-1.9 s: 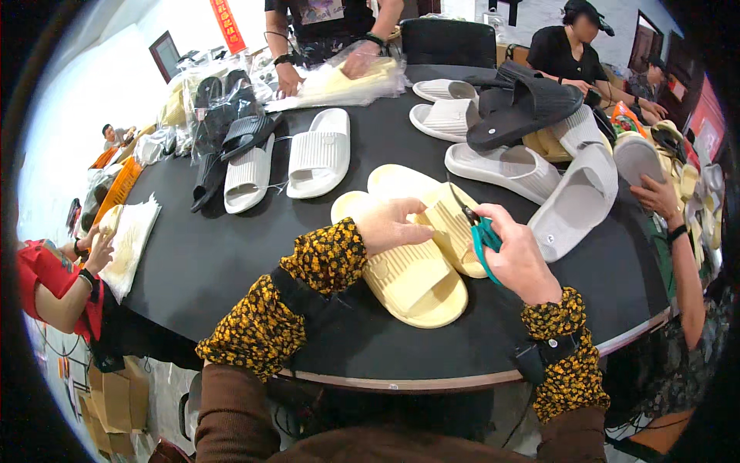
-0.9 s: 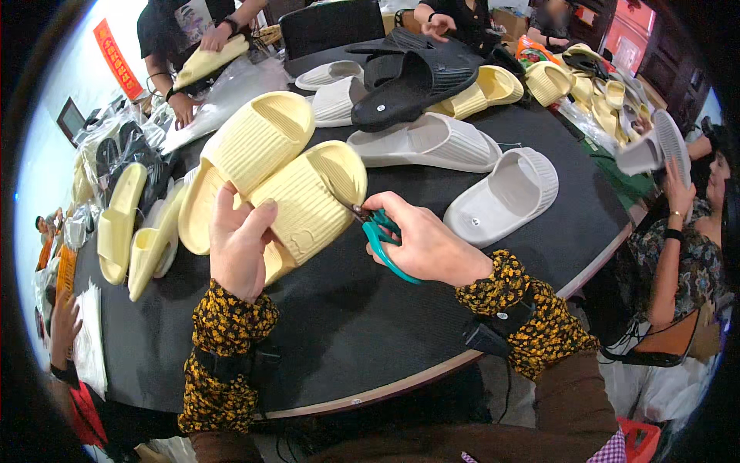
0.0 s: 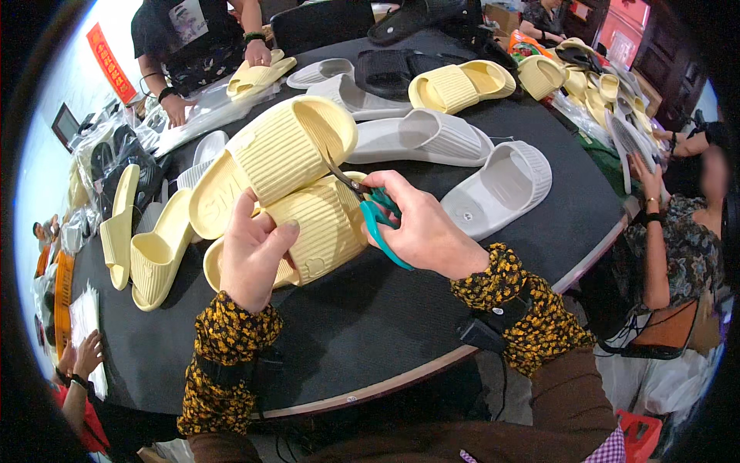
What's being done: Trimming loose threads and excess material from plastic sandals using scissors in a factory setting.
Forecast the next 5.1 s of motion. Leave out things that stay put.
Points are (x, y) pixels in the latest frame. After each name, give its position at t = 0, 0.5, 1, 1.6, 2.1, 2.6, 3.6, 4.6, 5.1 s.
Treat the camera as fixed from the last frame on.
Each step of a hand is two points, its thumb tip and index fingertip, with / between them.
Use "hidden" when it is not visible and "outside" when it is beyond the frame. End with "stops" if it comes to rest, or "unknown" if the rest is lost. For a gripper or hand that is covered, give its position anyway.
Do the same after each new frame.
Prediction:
teal-handled scissors: (368, 204) (373, 196) (377, 191) (402, 162) (411, 151) (449, 129) (389, 193) (434, 143) (460, 145)
yellow ribbed sandal: (301, 231) (304, 237) (304, 238) (309, 245) (310, 265) (265, 287) (276, 309) (415, 197) (479, 155)
yellow ribbed sandal: (274, 160) (282, 158) (284, 157) (296, 160) (326, 170) (336, 164) (335, 255) (481, 172) (520, 138)
left hand: (290, 220)/(274, 181) (303, 234)/(285, 185) (306, 240)/(291, 189) (291, 243)/(284, 197) (283, 256)/(284, 196) (230, 298)/(243, 284) (245, 356)/(223, 289) (385, 237)/(385, 177) (443, 182)/(431, 148)
right hand: (365, 223)/(369, 185) (369, 220)/(374, 177) (371, 210)/(375, 170) (386, 177)/(404, 145) (392, 166)/(402, 138) (438, 143)/(437, 117) (383, 219)/(372, 192) (415, 160)/(428, 120) (443, 153)/(448, 124)

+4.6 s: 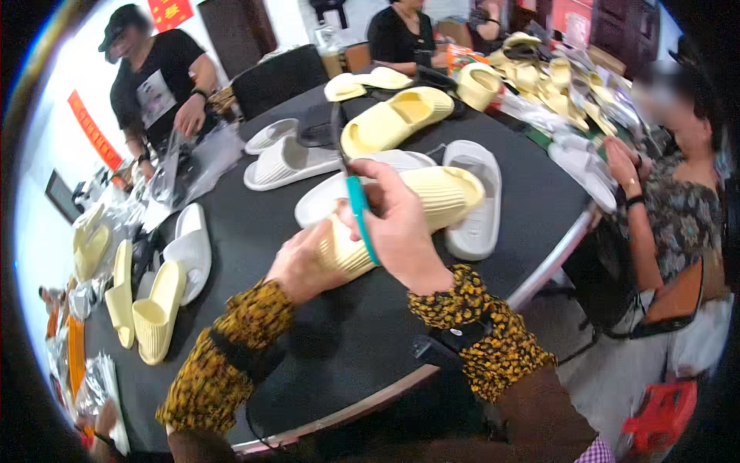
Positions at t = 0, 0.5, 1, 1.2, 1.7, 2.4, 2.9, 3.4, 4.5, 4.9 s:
teal-handled scissors: (354, 189) (379, 184) (358, 211) (356, 213) (353, 217) (344, 223) (327, 252) (356, 227) (338, 239) (345, 235)
yellow ribbed sandal: (364, 237) (415, 186) (414, 194) stops
yellow ribbed sandal: (430, 199) (463, 157) (465, 163) stops
tied pair of yellow sandals: (142, 303) (142, 303) (142, 303) (147, 299) (152, 293) (163, 288) (187, 246) (332, 88) (391, 129) (391, 129)
left hand: (347, 278)/(339, 223) (394, 217)/(379, 187) (149, 283)/(140, 276) (126, 318)/(119, 317) (136, 318)/(133, 315) (126, 301)/(139, 295) (129, 254)/(142, 245) (241, 61)/(262, 57) (158, 273)/(158, 269) (137, 287)/(127, 279)
right hand: (337, 208)/(347, 168) (361, 195)/(369, 166) (346, 229)/(347, 199) (343, 231)/(344, 202) (341, 234)/(343, 205) (333, 242)/(333, 213) (320, 267)/(322, 248) (334, 224)/(335, 232) (325, 244)/(324, 244) (336, 240)/(336, 237)

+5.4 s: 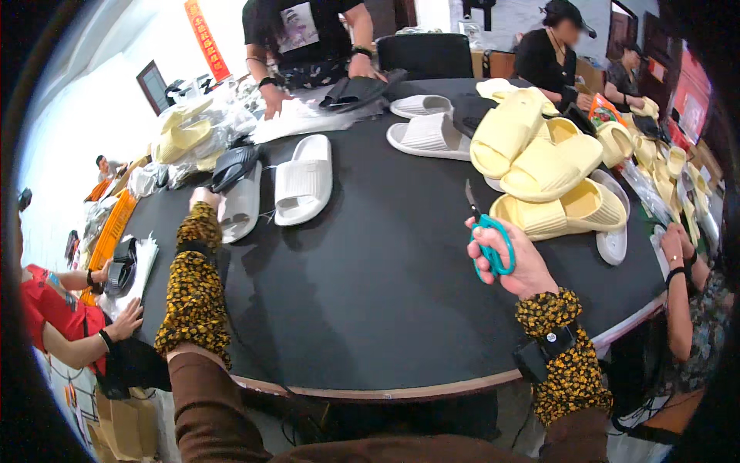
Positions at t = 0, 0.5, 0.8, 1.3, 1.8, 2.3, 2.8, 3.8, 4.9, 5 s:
teal-handled scissors: (486, 227) (473, 239) (462, 242) (464, 237) (473, 240) (464, 236) (466, 232) (435, 276) (445, 261) (449, 259)
tied pair of black sandals: (229, 171) (354, 99) (500, 122) (468, 162) stops
white ribbed sandal: (240, 208) (240, 208) (240, 208) (240, 208) (268, 194) (259, 197) (376, 281) (359, 275) stops
white ribbed sandal: (304, 179) (304, 179) (304, 179) (304, 179) (304, 179) (307, 183) (401, 225) stops
thin clear plastic tie: (267, 215) hidden hidden hidden hidden hidden hidden (379, 235) (305, 325) (268, 328)
left hand: (219, 192)/(211, 194) (359, 37)/(357, 43) (511, 52)/(500, 52) (255, 156)/(254, 161) (273, 200)/(270, 189) (297, 221)/(289, 224) (363, 231)/(360, 232) (355, 232)/(361, 233) (244, 277)/(259, 277) (193, 290)/(209, 291)
right hand: (478, 229)/(471, 226) (462, 235)/(458, 242) (452, 247)/(448, 254) (456, 242)/(452, 245) (465, 246)/(461, 243) (457, 242)/(452, 238) (465, 248)/(446, 232) (436, 287)/(418, 288) (447, 272)/(428, 265) (449, 266)/(432, 260)

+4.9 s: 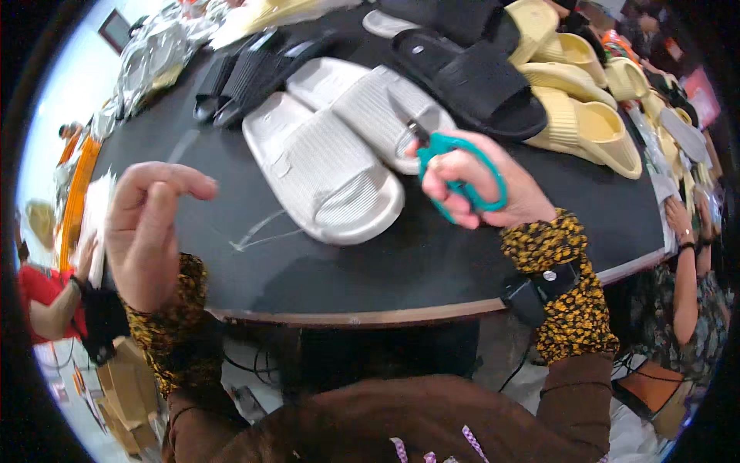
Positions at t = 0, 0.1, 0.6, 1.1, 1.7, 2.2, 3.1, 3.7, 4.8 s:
teal-handled scissors: (437, 150) (442, 147) (451, 147) (452, 140) (464, 123) (496, 100) (425, 161) (411, 122) (425, 110)
white ribbed sandal: (321, 169) (321, 169) (321, 169) (321, 169) (344, 176) (355, 142) (337, 119) (327, 117) (330, 157)
white ribbed sandal: (372, 112) (372, 112) (372, 112) (372, 112) (383, 107) (286, 64) (263, 72) (254, 71) (314, 60)
thin clear plastic tie: (249, 235) (212, 244) (172, 300) hidden hidden hidden hidden hidden hidden
left hand: (163, 179)/(185, 177) (119, 212)/(138, 209) (178, 327)/(181, 331) (128, 269)/(122, 256) (353, 121)/(362, 117) (305, 131)/(306, 84) (292, 123)/(275, 75) (292, 130)/(275, 77) (311, 164)/(308, 94)
right hand: (440, 164)/(414, 155) (444, 155)/(419, 149) (445, 143)/(424, 140) (448, 152)/(424, 147) (457, 134)/(439, 126) (486, 110)/(471, 88) (421, 184)/(418, 146) (396, 150)/(397, 110) (422, 131)/(425, 88)

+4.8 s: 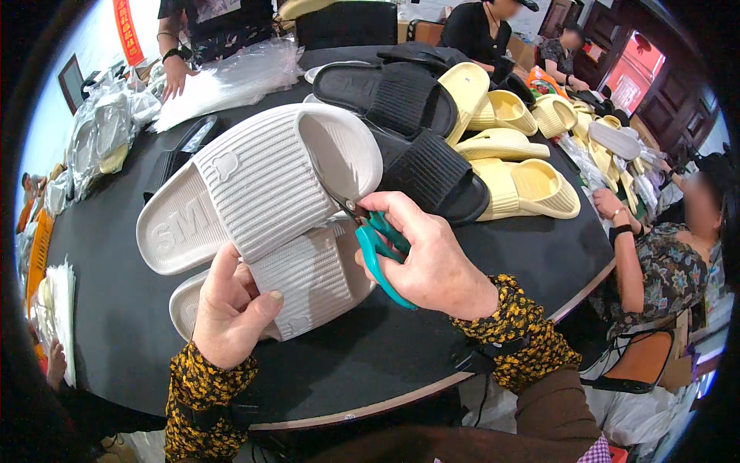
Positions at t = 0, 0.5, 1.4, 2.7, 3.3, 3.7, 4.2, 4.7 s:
teal-handled scissors: (369, 230) (374, 227) (379, 221) (420, 169) (523, 138) (531, 148) (431, 175) (462, 157)
white ribbed sandal: (289, 281) (292, 279) (294, 281) (303, 294) (280, 257) (280, 288) (273, 272) (264, 281)
white ribbed sandal: (259, 185) (262, 187) (266, 185) (349, 201) (366, 136) (400, 195) (344, 237) (415, 219)
left hand: (277, 296)/(260, 225) (280, 300)/(264, 227) (280, 305)/(273, 233) (264, 310)/(251, 232) (261, 318)/(278, 312) (221, 329)/(213, 277) (223, 339)/(202, 280) (191, 315)/(209, 273)
right hand: (369, 251)/(366, 208) (367, 249)/(372, 199) (371, 239)/(377, 193) (400, 182)/(413, 151) (510, 138)/(509, 116) (519, 154)/(516, 129) (421, 197)/(415, 168) (453, 157)/(440, 149)

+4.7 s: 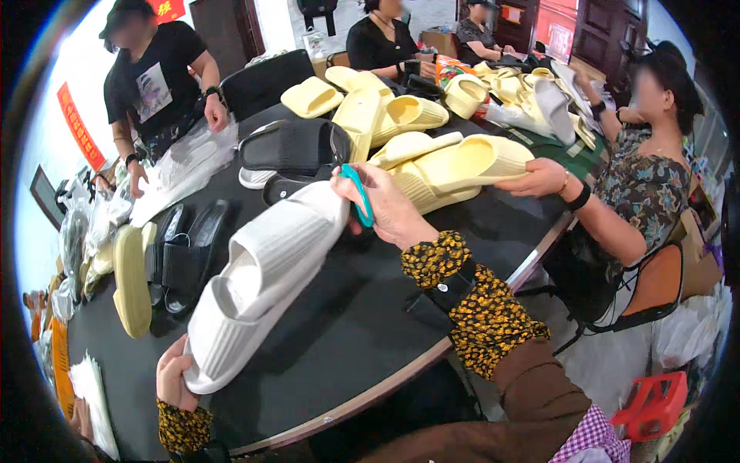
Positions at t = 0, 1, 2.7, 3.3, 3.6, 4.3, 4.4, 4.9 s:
teal-handled scissors: (349, 177) (337, 197) hidden (327, 219) (349, 257) (323, 220) (345, 248) hidden
white ribbed sandal: (237, 324) hidden (503, 188) stops
white ribbed sandal: (289, 243) hidden (481, 150) stops
left hand: (190, 362)/(198, 329) (379, 248)/(313, 205) (303, 266)/(288, 202) (295, 302)/(279, 227) (292, 219)/(259, 141) (219, 254)/(201, 165) (267, 243)/(229, 158) (275, 301)/(220, 213)
right hand: (335, 182)/(333, 178) (316, 215)/(318, 221) (311, 226)/(315, 221) (312, 227)/(315, 225) (313, 230)/(318, 224) (313, 228)/(315, 222) (312, 227)/(314, 221) (302, 234)/(303, 224)

